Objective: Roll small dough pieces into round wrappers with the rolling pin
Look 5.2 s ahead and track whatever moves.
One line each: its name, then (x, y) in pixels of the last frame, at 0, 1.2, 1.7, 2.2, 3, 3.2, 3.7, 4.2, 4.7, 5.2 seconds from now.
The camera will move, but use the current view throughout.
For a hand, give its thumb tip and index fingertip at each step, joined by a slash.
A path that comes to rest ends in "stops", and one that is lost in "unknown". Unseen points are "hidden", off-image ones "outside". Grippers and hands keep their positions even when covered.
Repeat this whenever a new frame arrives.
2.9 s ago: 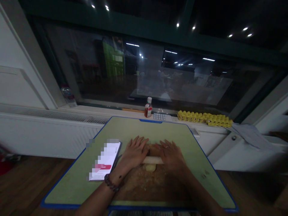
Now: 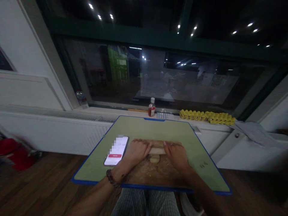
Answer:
wooden rolling pin: (157, 151) (155, 157) (154, 155) (168, 137) (166, 141) stops
small dough piece: (154, 159) (154, 159) (154, 159) (154, 159) (156, 156) (156, 155) (155, 154) (156, 149) (157, 159) (159, 159)
left hand: (150, 144)/(147, 148) (149, 148)/(151, 141) (148, 149)/(150, 143) (143, 142)/(143, 133) (159, 160)/(158, 153) (159, 160)/(158, 153) (157, 151)/(156, 151) (157, 144)/(156, 144) (158, 153)/(158, 154) (155, 166)/(155, 151)
right hand: (165, 144)/(167, 149) (162, 150)/(160, 144) (159, 154)/(155, 149) (174, 146)/(171, 142) (170, 149)/(171, 145) (171, 149)/(171, 145) stops

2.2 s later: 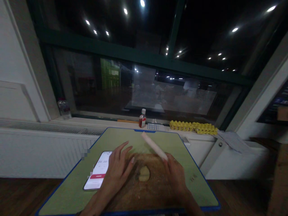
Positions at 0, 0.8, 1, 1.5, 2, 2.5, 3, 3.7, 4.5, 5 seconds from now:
wooden rolling pin: (159, 151) (156, 155) (156, 154) (157, 154) (158, 154) (159, 154) (158, 154) (158, 154) (155, 159) (153, 158)
small dough piece: (144, 174) (146, 173) (146, 172) (145, 171) (146, 165) (147, 177) (149, 176) (149, 176) (149, 176) (152, 175)
left hand: (132, 159)/(132, 148) (150, 178)/(149, 170) (149, 178)/(149, 169) (147, 167)/(146, 167) (147, 159)/(147, 159) (148, 169)/(148, 171) (145, 185)/(145, 168) (141, 191)/(144, 175) (142, 203)/(142, 178) (150, 180)/(156, 171)
right hand: (164, 160)/(162, 156) (161, 163)/(162, 159) (161, 163)/(162, 159) (162, 163)/(162, 158) (163, 163)/(163, 158) (164, 163)/(164, 158) (163, 164)/(163, 159) (163, 164)/(163, 160) (160, 166)/(161, 162) (160, 166)/(160, 163)

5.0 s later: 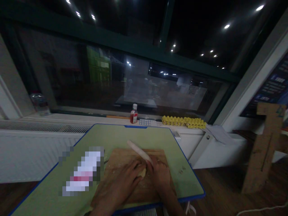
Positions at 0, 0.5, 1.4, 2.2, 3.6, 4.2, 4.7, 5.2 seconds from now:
wooden rolling pin: (143, 154) (143, 154) (136, 162) (137, 163) (137, 162) (135, 172) (157, 146) (156, 147)
small dough piece: (141, 172) (135, 167) stops
left hand: (140, 176)/(146, 167) (133, 172)/(132, 153) (122, 171)/(116, 166) (130, 154)/(134, 149) (129, 152)/(132, 147) (129, 165)/(133, 155) (126, 161)/(132, 144) (140, 175)/(144, 163)
right hand: (150, 162)/(151, 159) (150, 162)/(150, 158) (147, 166)/(144, 160) (148, 158)/(143, 153) (148, 155)/(143, 150) (144, 168)/(142, 158) (159, 154)/(158, 146) (157, 156)/(157, 147)

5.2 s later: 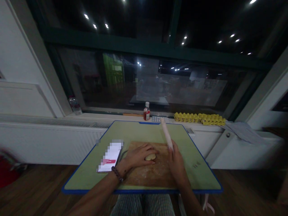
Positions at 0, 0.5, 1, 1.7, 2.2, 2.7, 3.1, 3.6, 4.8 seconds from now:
wooden rolling pin: (169, 140) (169, 140) (171, 139) (170, 139) (170, 139) (170, 139) (166, 140) (155, 145) (151, 149)
left hand: (155, 164)/(158, 154) (156, 165)/(161, 157) (155, 144)/(159, 149) (155, 144)/(154, 153) (156, 147)/(157, 149) (159, 162)/(157, 158) (152, 160)/(154, 157) (147, 155)/(146, 156) (149, 158)/(151, 156)
right hand: (170, 148)/(170, 141) (171, 149)/(170, 142) (172, 149)/(172, 142) (172, 150)/(171, 142) (172, 149)/(171, 142) (171, 150)/(170, 143) (169, 150)/(168, 143) (153, 154)/(153, 154) (150, 156)/(149, 153)

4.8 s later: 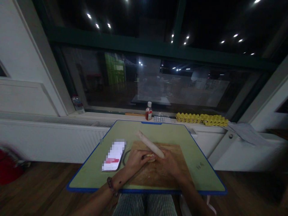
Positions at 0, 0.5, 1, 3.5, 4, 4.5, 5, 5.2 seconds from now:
wooden rolling pin: (154, 148) hidden hidden (162, 147) (160, 147) (163, 146) (168, 146) (182, 145)
small dough piece: (151, 158) (150, 158) (149, 158) (152, 161) (153, 159) (155, 162) (153, 162) (156, 164)
left hand: (152, 157)/(154, 155) (151, 156)/(153, 155) (146, 153)/(148, 154) (158, 165)/(158, 162) (154, 153)/(154, 160) (154, 155)/(157, 154) (157, 173)/(158, 159) (163, 175)/(161, 163)

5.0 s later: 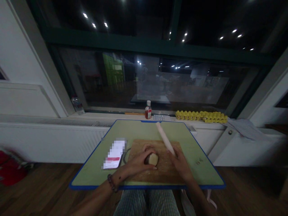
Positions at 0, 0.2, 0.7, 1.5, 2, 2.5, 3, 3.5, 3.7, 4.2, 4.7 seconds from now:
wooden rolling pin: (168, 143) (181, 142) (175, 134) (183, 139) (182, 141) (187, 143) (191, 147) (184, 146) (174, 141) (164, 141) (152, 151)
small dough piece: (153, 160) (155, 161) (156, 162) (158, 164) (158, 167) (157, 167) (156, 161) (156, 157) (153, 156) stops
right hand: (168, 150)/(167, 147) (174, 145)/(174, 151) (165, 135)/(168, 145) (174, 137)/(176, 148) (171, 140)/(173, 149) (176, 140)/(177, 152) (180, 143)/(181, 154) (172, 145)/(175, 155) (167, 144)/(170, 151) (163, 147)/(163, 147) (154, 153)/(154, 148)

